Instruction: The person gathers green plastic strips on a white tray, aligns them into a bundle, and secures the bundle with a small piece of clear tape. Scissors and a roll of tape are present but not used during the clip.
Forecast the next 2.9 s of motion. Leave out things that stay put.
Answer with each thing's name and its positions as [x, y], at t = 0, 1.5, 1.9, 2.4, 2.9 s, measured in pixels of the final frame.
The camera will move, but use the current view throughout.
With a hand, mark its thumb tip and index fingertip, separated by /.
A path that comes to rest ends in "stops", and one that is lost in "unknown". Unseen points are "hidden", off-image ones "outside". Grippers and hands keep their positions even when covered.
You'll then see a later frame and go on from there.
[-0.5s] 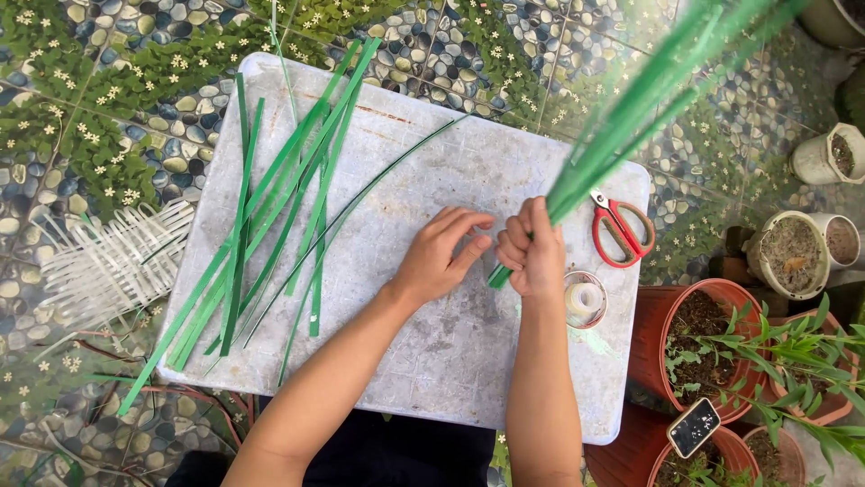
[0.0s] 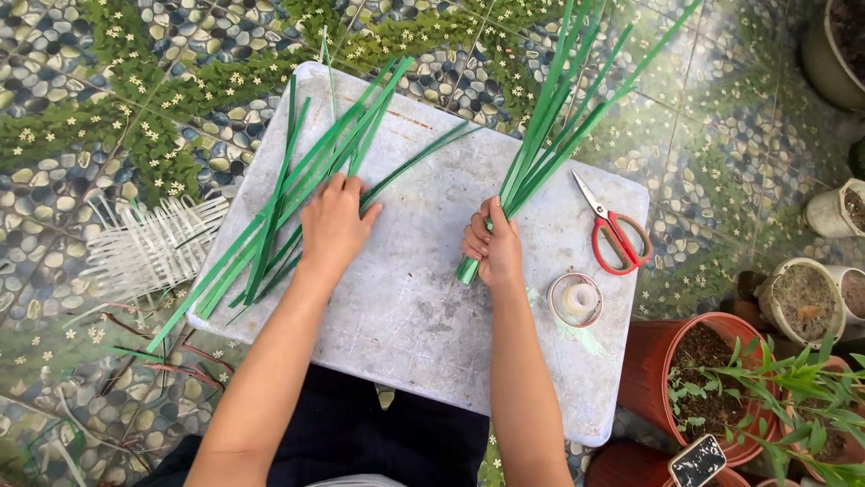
bundle of green plastic strips: [538, 146] [511, 180] [510, 183] [530, 184] [510, 184]
single dark green plastic strip: [362, 200] [484, 181] [464, 177] [477, 188] [485, 181]
left hand: [377, 210]/[361, 196] [499, 176]/[486, 187] [473, 163]/[462, 176] [478, 170]/[479, 180] [494, 163]/[493, 158]
right hand: [496, 197]/[484, 216] [480, 235]/[479, 245] [481, 227]/[471, 251] [511, 224]/[484, 230] [469, 236]/[461, 238]

